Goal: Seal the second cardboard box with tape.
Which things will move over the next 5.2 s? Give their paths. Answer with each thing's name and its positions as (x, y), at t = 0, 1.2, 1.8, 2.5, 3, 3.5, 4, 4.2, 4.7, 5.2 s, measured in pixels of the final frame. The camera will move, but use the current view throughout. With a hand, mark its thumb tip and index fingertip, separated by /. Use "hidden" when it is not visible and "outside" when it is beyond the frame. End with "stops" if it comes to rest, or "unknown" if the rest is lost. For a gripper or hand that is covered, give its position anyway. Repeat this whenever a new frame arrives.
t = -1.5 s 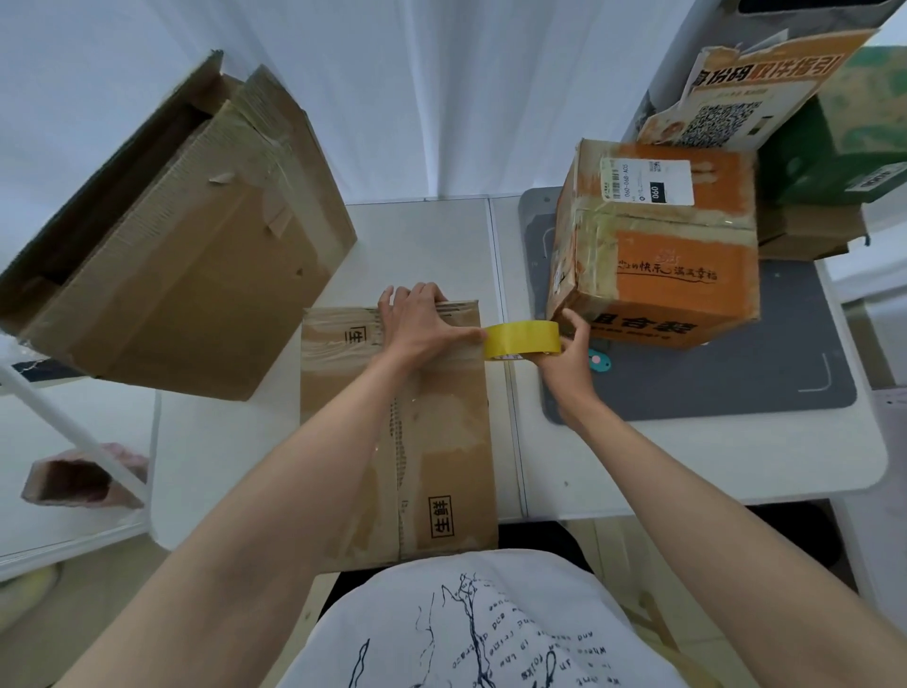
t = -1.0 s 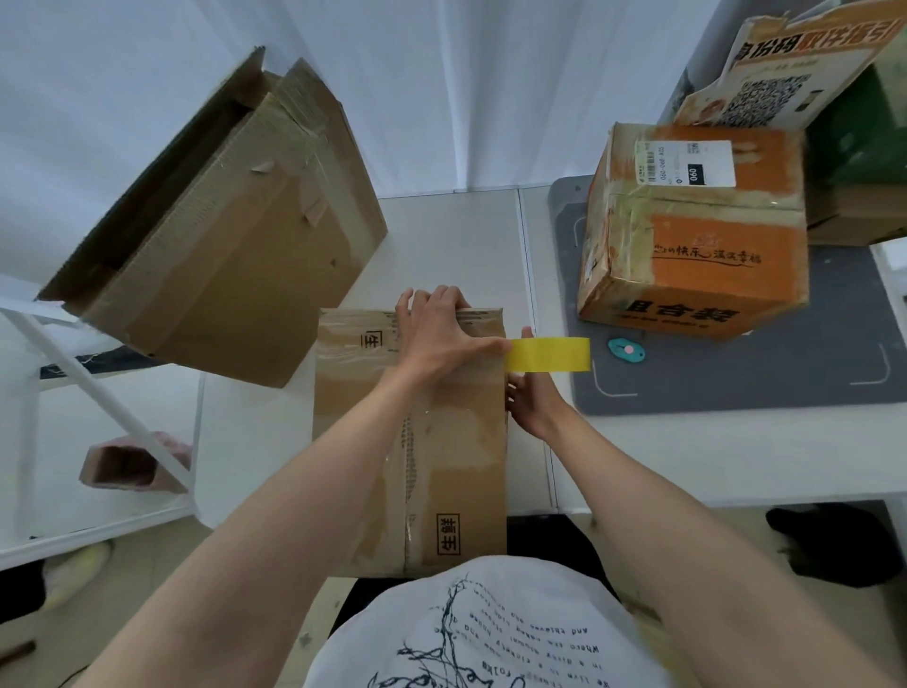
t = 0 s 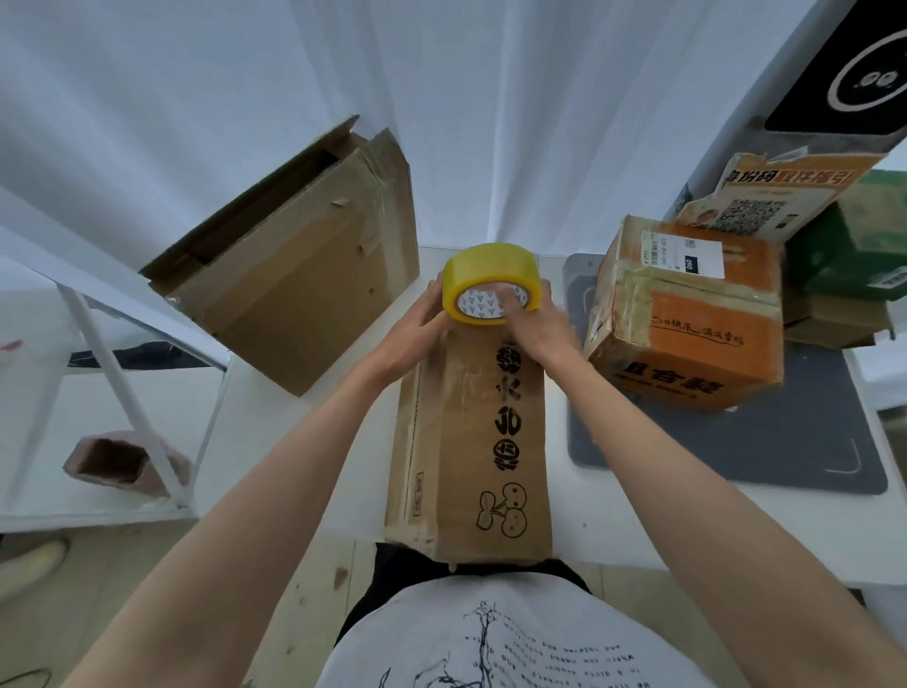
brown cardboard box with white shipping label: (472, 433) (417, 417) (419, 416) (419, 415) (428, 416) (425, 417) (423, 420) (418, 422) (414, 423) (403, 418)
yellow tape roll: (490, 284) (508, 296) (529, 320) (509, 342) (507, 344) (508, 343) (506, 340) (504, 340) (504, 344) (492, 329)
left hand: (465, 307)/(459, 278) (422, 330)/(388, 284) (426, 329)/(392, 284) (405, 300)/(390, 276) (486, 326)/(453, 276) (490, 326)/(414, 272) (485, 327)/(412, 274) (476, 328)/(407, 276) (473, 323)/(405, 272) (454, 320)/(392, 271)
right hand: (503, 282)/(530, 280) (538, 299)/(523, 265) (551, 323)/(540, 293) (525, 346)/(527, 327) (523, 346)/(527, 321) (528, 349)/(531, 327) (501, 345)/(508, 336) (481, 347)/(492, 351) (481, 342)/(476, 352) (476, 331)/(483, 328)

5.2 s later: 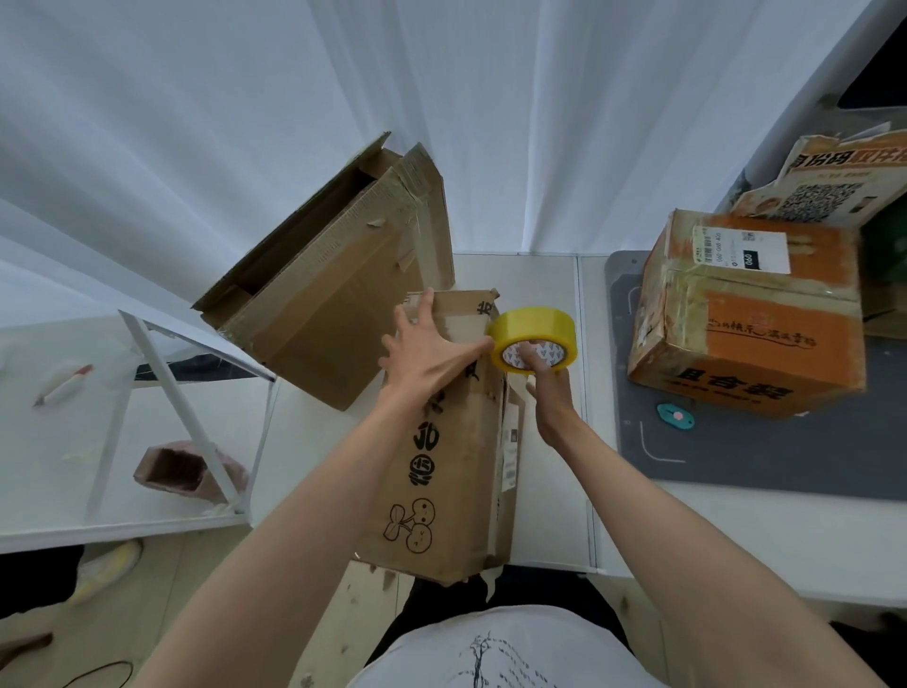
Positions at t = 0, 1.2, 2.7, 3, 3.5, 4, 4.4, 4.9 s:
brown cardboard box with white shipping label: (446, 437) (484, 456) stops
yellow tape roll: (533, 340) (453, 348) (527, 355) (534, 355) (528, 354) (528, 354) (542, 353) (540, 347)
small teal box cutter: (676, 416) (676, 416) (676, 416) (676, 416) (661, 414) (646, 412) (603, 390) (533, 394)
left hand: (494, 337)/(429, 288) (422, 358)/(439, 360) (517, 397)/(504, 353) (517, 399)/(502, 349) (516, 399)/(506, 357) (516, 398)/(508, 358) (519, 360)/(518, 333) (535, 339)/(529, 321)
right hand: (517, 345)/(524, 341) (474, 361)/(477, 340) (542, 371)/(545, 339) (562, 363)/(553, 336) (638, 408)/(644, 388) (648, 418)/(648, 409) (595, 383)/(593, 374) (533, 399)/(529, 389)

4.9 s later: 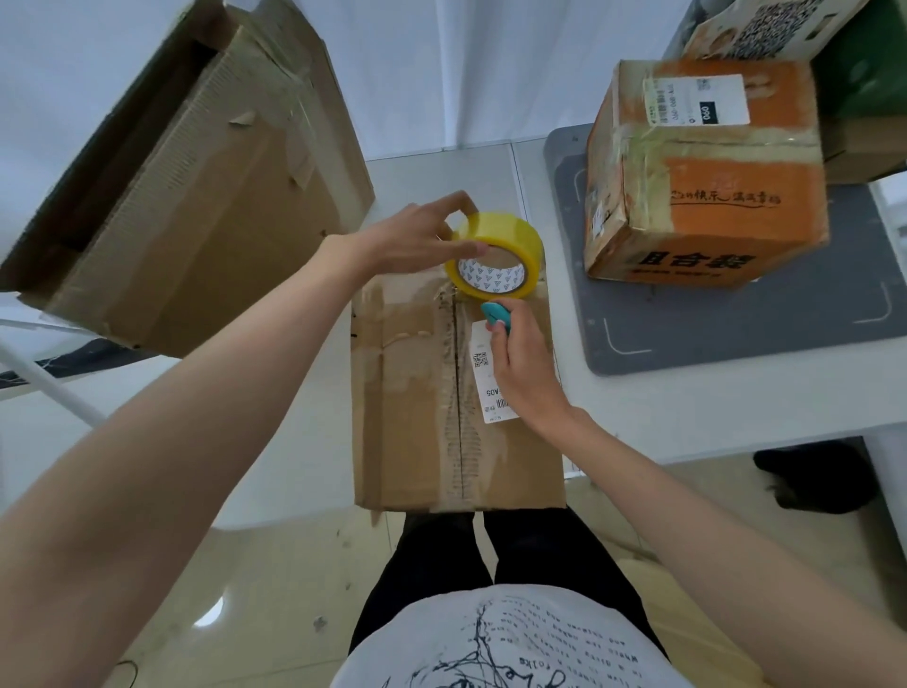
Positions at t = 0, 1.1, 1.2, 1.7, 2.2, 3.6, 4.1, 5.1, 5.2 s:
brown cardboard box with white shipping label: (453, 394) (453, 394) (453, 394) (453, 394) (453, 394) (458, 374) (456, 377) stops
yellow tape roll: (495, 257) (504, 260) (506, 260) (507, 258) (500, 260) (504, 259) (507, 258) (504, 248) (505, 239)
small teal box cutter: (496, 314) (453, 306) (454, 306) (473, 319) (542, 246) hidden (551, 240) (537, 219) (536, 207)
left hand: (489, 247)/(476, 226) (499, 257)/(485, 226) (501, 256)/(487, 224) (504, 255)/(491, 222) (493, 252)/(478, 232) (457, 274)/(439, 236) (464, 286)/(457, 245) (475, 297)/(465, 295) (475, 299)/(462, 297)
right hand: (497, 319)/(489, 309) (458, 309)/(466, 285) (459, 307)/(465, 282) (467, 317)/(476, 299) (503, 264)/(526, 226) (526, 258)/(522, 232) (527, 257)/(524, 228) (522, 237)/(506, 208) (526, 222)/(504, 192)

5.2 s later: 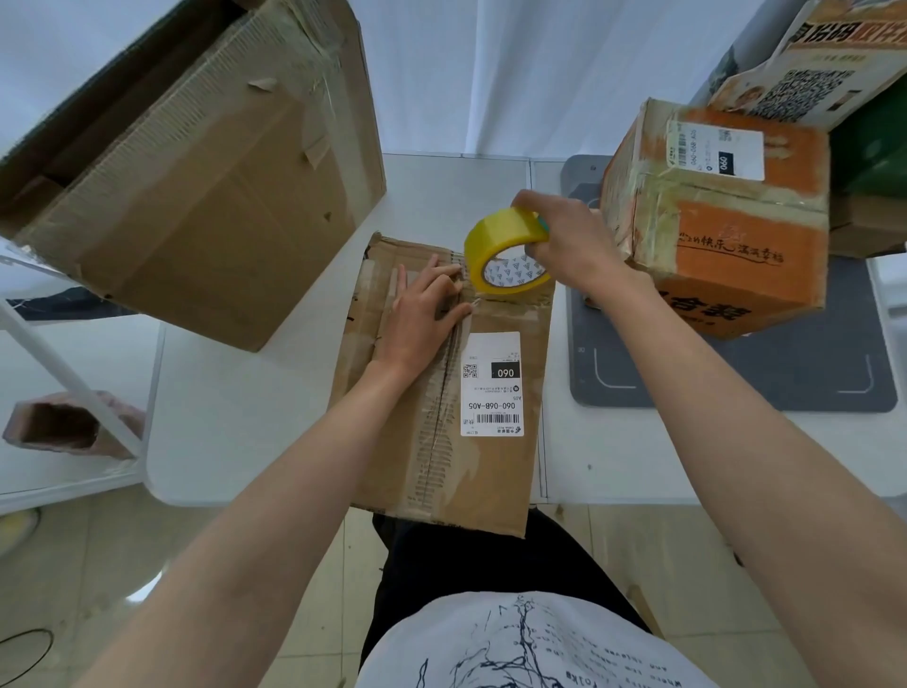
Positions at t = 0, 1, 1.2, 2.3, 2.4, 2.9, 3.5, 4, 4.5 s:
yellow tape roll: (509, 252) (526, 282) (525, 294) (580, 289) (600, 306) (610, 363) stops
small teal box cutter: (544, 224) (593, 298) (606, 322) (649, 344) (661, 364) (624, 393) (587, 433) hidden hidden
left hand: (469, 307)/(456, 303) (475, 253)/(475, 266) (470, 273)/(468, 263) (551, 257)/(536, 235) (580, 269)/(542, 249) (546, 303)/(535, 305) (478, 294)/(479, 291) (466, 328)/(444, 275) (472, 297)/(410, 240)
right hand: (532, 238)/(515, 204) (536, 305)/(561, 280) (528, 335)/(549, 310) (579, 327)/(592, 317) (597, 346)/(604, 338) (592, 389)/(600, 376) (579, 446)/(582, 433) (440, 244)/(454, 201) (511, 255)/(566, 222)

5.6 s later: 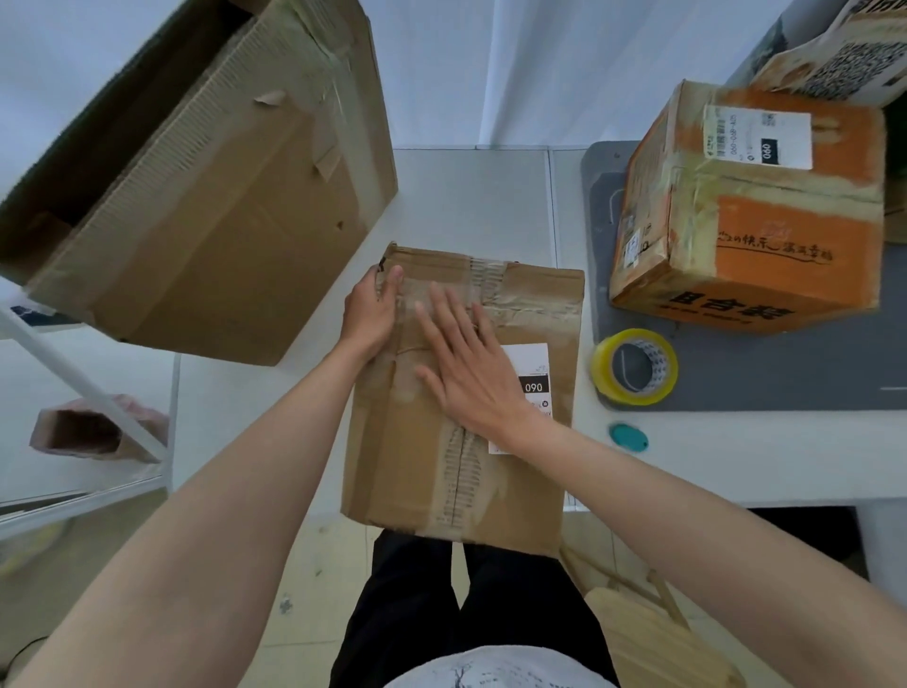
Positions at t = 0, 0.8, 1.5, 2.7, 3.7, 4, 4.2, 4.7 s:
brown cardboard box with white shipping label: (465, 397) (465, 395) (466, 390) (466, 389) (452, 394) (494, 382) (478, 380) (446, 378)
left hand: (401, 264)/(394, 276) (399, 265)/(382, 265) (398, 292)/(389, 294) (404, 283)/(388, 293) (388, 261)/(370, 263) (419, 248)/(416, 247) (402, 213)/(453, 233) (378, 205)/(401, 208)
right hand: (420, 361)/(429, 301) (416, 506)/(382, 467) (436, 534)/(422, 484) (438, 344)/(455, 288) (547, 296)/(523, 322) (576, 216)/(583, 222) (513, 217)/(541, 209) (417, 189)/(435, 152)

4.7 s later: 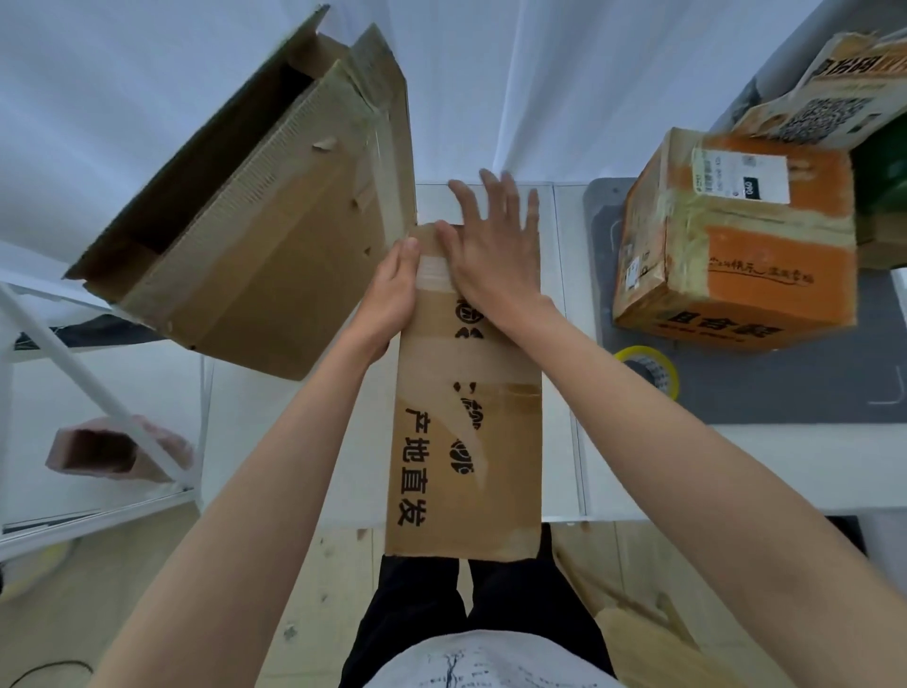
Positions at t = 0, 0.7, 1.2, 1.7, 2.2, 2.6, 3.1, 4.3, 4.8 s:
brown cardboard box with white shipping label: (468, 390) (479, 400) (530, 409) (516, 412) (510, 412) (508, 334) (545, 320) (534, 234) (534, 238)
left hand: (412, 234)/(429, 237) (517, 258)/(458, 210) (520, 274)/(457, 252) (462, 284)/(432, 279) (442, 289)/(426, 285) (499, 203)/(449, 147) (382, 243)/(433, 217) (503, 273)/(478, 237) (494, 212)/(473, 184)
right hand: (446, 221)/(460, 189) (557, 232)/(512, 260) (527, 220)/(502, 237) (550, 266)/(560, 261) (580, 265)/(561, 298) (658, 199)/(591, 225) (700, 278)/(655, 262) (607, 269)/(629, 229) (533, 164)/(565, 113)

